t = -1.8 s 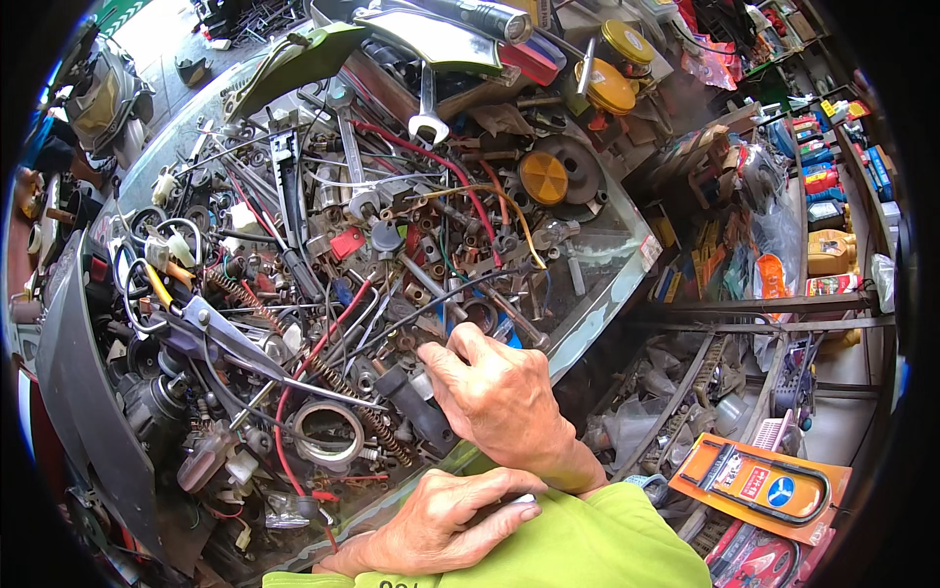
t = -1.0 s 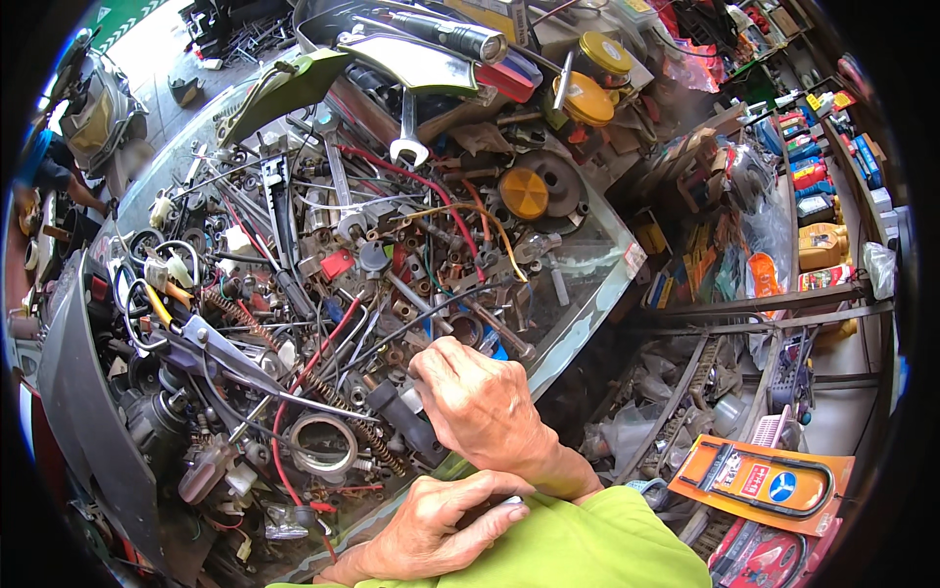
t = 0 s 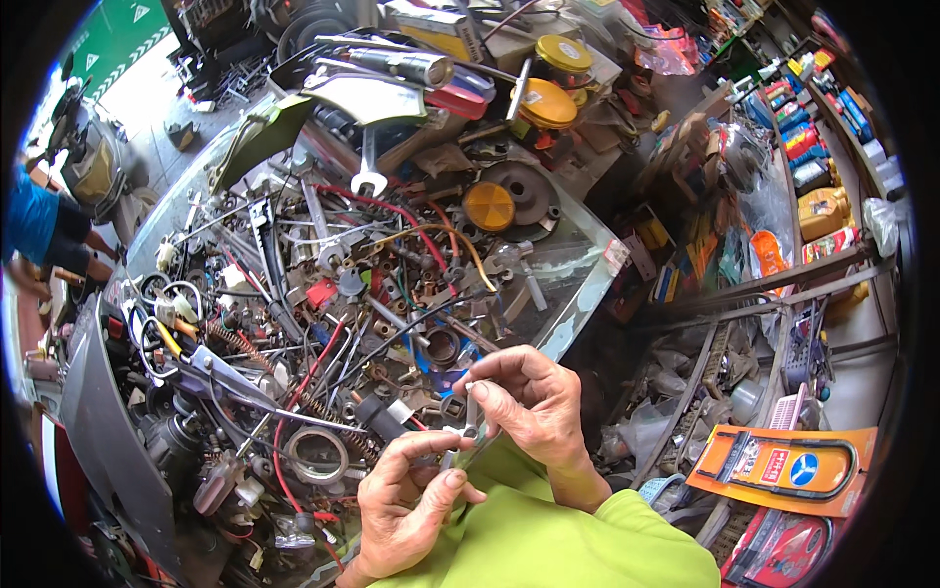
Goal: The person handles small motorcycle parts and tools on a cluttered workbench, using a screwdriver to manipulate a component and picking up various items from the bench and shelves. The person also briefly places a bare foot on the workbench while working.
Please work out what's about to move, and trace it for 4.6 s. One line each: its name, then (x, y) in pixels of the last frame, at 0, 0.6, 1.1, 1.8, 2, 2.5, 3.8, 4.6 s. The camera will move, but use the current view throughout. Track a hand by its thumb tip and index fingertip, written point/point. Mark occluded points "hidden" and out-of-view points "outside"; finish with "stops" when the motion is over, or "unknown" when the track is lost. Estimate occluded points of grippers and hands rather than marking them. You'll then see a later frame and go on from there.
silver metal socket: (451, 459) (619, 479) (610, 441) (692, 407) (732, 398) (783, 407) (790, 410) hidden
short steel screwdriver bit: (472, 409) (635, 351) (671, 358) (720, 363) (767, 398) (786, 419) hidden (755, 364)
left hand: (460, 477)/(451, 437) (614, 489)/(630, 473) (609, 441)/(605, 432) (690, 406)/(691, 400) (735, 376)/(734, 384) (798, 381)/(783, 398) (799, 421)/(798, 409) (733, 317)/(727, 304)
right hand: (475, 387)/(474, 368) (641, 356)/(635, 341) (674, 361)/(670, 349) (723, 368)/(720, 366) (765, 402)/(771, 395) (784, 420)/(791, 421) (781, 430)/(783, 422) (762, 375)/(759, 361)

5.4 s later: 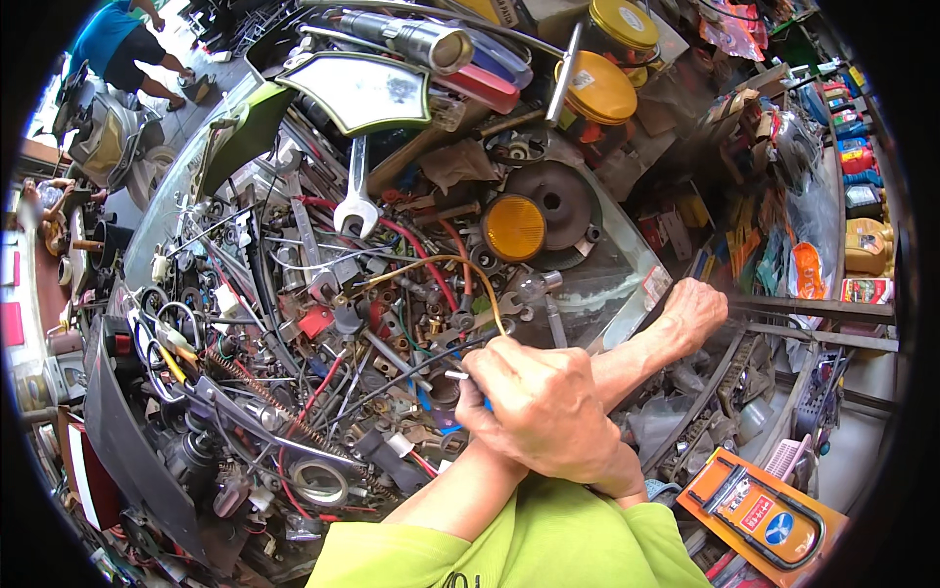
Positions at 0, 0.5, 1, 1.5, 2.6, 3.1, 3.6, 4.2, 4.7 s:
bent yellow wire: (452, 259) (452, 259) (452, 259) (452, 259) (441, 273) (472, 290) (437, 338) (430, 336) (423, 335)
small gray metal block: (370, 268) (370, 268) (370, 268) (370, 268) (370, 268) (349, 282) (327, 344) (322, 333) (322, 333)
left hand: (683, 321)/(685, 314) (685, 326)/(687, 321) (697, 317)/(699, 313) (705, 321)/(706, 318) (681, 323)/(683, 321) (679, 336)/(680, 333) (669, 338)/(670, 335) (669, 338)/(671, 335) (655, 359)/(657, 355)
right hand: (470, 388)/(485, 378) (436, 378)/(435, 355) (426, 413)/(390, 381) (446, 423)/(429, 409) (353, 390)/(311, 356) (372, 374)/(343, 303) (370, 441)/(335, 399) (383, 410)/(353, 342) (434, 268)/(434, 259)

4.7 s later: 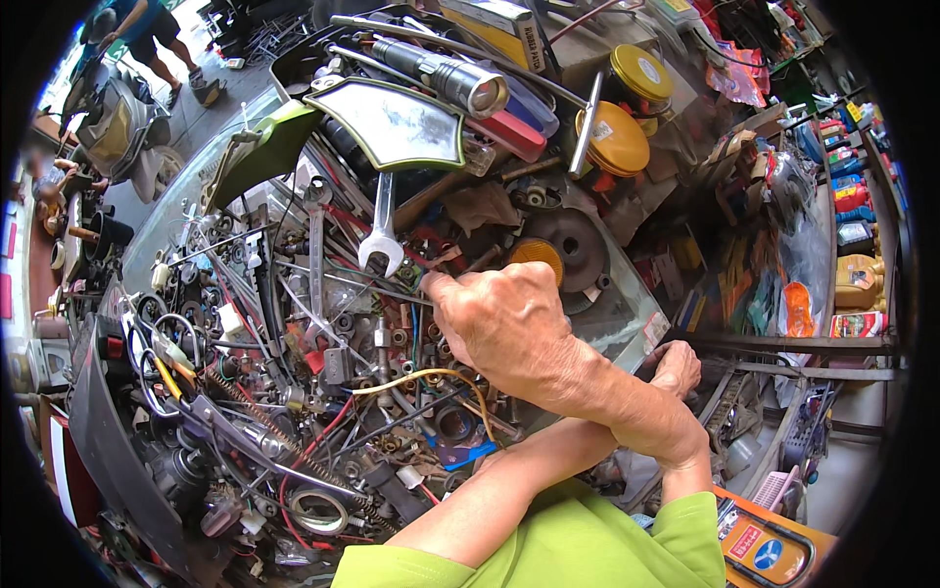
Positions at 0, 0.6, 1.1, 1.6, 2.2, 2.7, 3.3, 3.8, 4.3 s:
silver metal socket: hidden hidden hidden hidden (738, 324) (732, 332) (729, 335) (729, 343) (723, 366)
long dark screwdriver bit: hidden hidden hidden (475, 304) (760, 369) (740, 353) (738, 349) (737, 354) (722, 377)
left hand: (648, 398)/(649, 395) (632, 417)/(633, 415) (635, 418)/(637, 415) (653, 396)/(655, 393) (738, 310)/(743, 306) (733, 318)/(738, 316) (734, 330)/(733, 326) (733, 329)/(726, 332) (727, 362)/(723, 355)
right hand: (449, 305)/(449, 296) (446, 329)/(440, 293) (449, 329)/(453, 309) (501, 321)/(516, 300) (762, 383)/(766, 383) (737, 357)/(742, 361) (739, 355)/(741, 357) (739, 358)/(739, 352) (737, 379)/(712, 387)

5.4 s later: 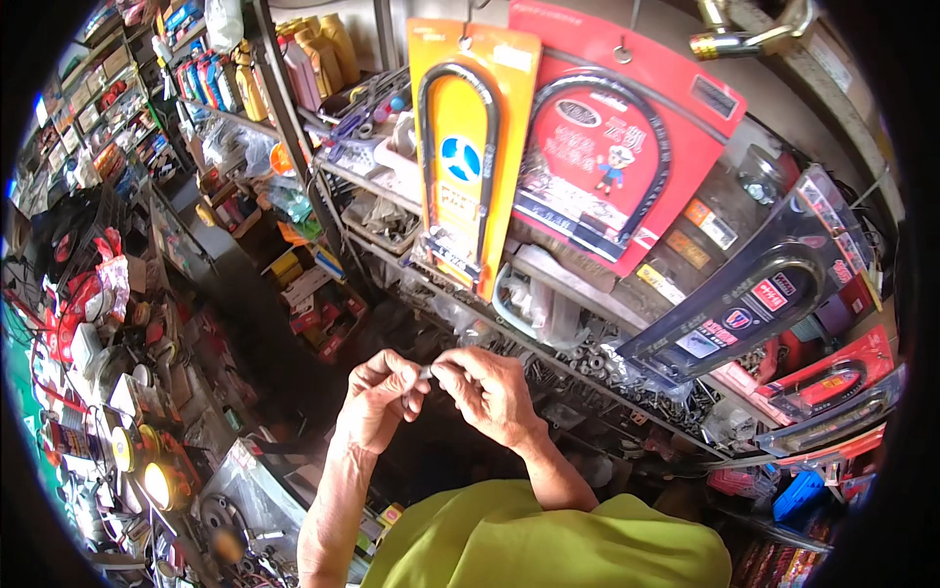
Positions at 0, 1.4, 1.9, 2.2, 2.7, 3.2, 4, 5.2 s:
silver metal socket: (423, 373) (426, 380) (453, 391) (439, 385) (424, 389) (442, 414) (461, 422) (458, 403)
long dark screwdriver bit: hidden (453, 374) (467, 390) (456, 382) (456, 392) hidden hidden hidden
left hand: (409, 367)/(406, 377) (431, 384)/(425, 373) (445, 387)/(442, 384) (424, 377)/(429, 381) (442, 392)/(433, 380) (475, 425)/(455, 399) (472, 417)/(480, 398) (441, 381)/(440, 410)
right hand: (441, 367)/(439, 362) (462, 369)/(457, 365) (474, 372)/(481, 398) (468, 390)/(467, 363) (463, 385)/(463, 395) (473, 387)/(446, 401) (470, 362)/(463, 406) (461, 399)/(485, 414)

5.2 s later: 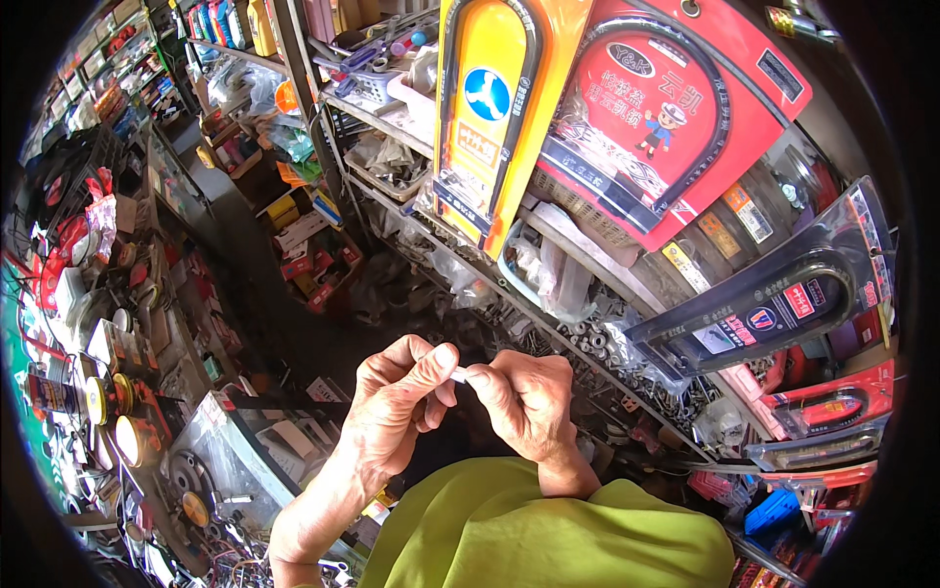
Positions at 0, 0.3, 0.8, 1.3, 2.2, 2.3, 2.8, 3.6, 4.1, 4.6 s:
silver metal socket: (457, 373) (450, 365) (453, 371) (438, 368) (462, 377) (463, 371) hidden hidden (323, 344) (444, 278)
long dark screwdriver bit: hidden (468, 369) (465, 375) (474, 371) (490, 364) hidden hidden hidden hidden hidden
left hand: (440, 345)/(434, 379) (429, 334)/(424, 372) (436, 340)/(426, 377) (424, 336)/(418, 373) (482, 385)/(476, 368) (479, 377)/(476, 366) (398, 329)/(393, 329) (371, 336)/(367, 334) (362, 327)/(361, 323) (432, 288)/(431, 309)
right hand: (461, 369)/(486, 388) (470, 371)/(478, 353) (464, 362)/(483, 379) (456, 370)/(466, 369) (489, 349)/(502, 372) (486, 345)/(497, 371) (351, 391)/(361, 391) (266, 496)/(244, 484) (330, 361)/(319, 343) (437, 294)/(436, 278)

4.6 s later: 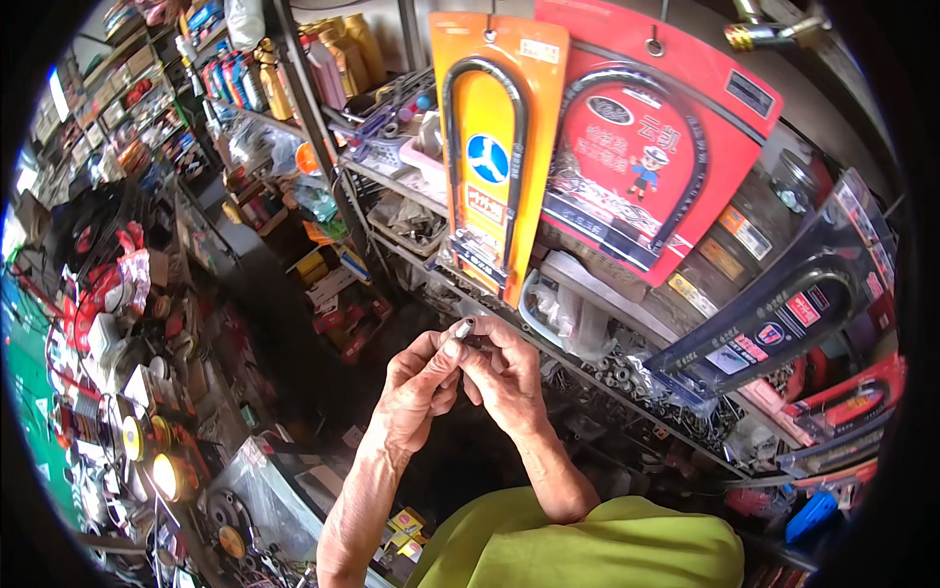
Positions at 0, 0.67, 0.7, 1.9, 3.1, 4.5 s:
silver metal socket: (461, 331) (463, 377) (465, 376) (491, 391) (481, 384) (493, 380)
left hand: (450, 341)/(452, 359) (460, 380)/(466, 385) (464, 379)/(468, 382) (479, 384)/(477, 394) (479, 375)/(479, 385) (473, 372)/(482, 391)
right hand: (456, 346)/(454, 331) (492, 361)/(475, 355) (493, 361)/(478, 354) (512, 378)/(501, 369) (511, 365)/(502, 361) (507, 368)/(499, 360)

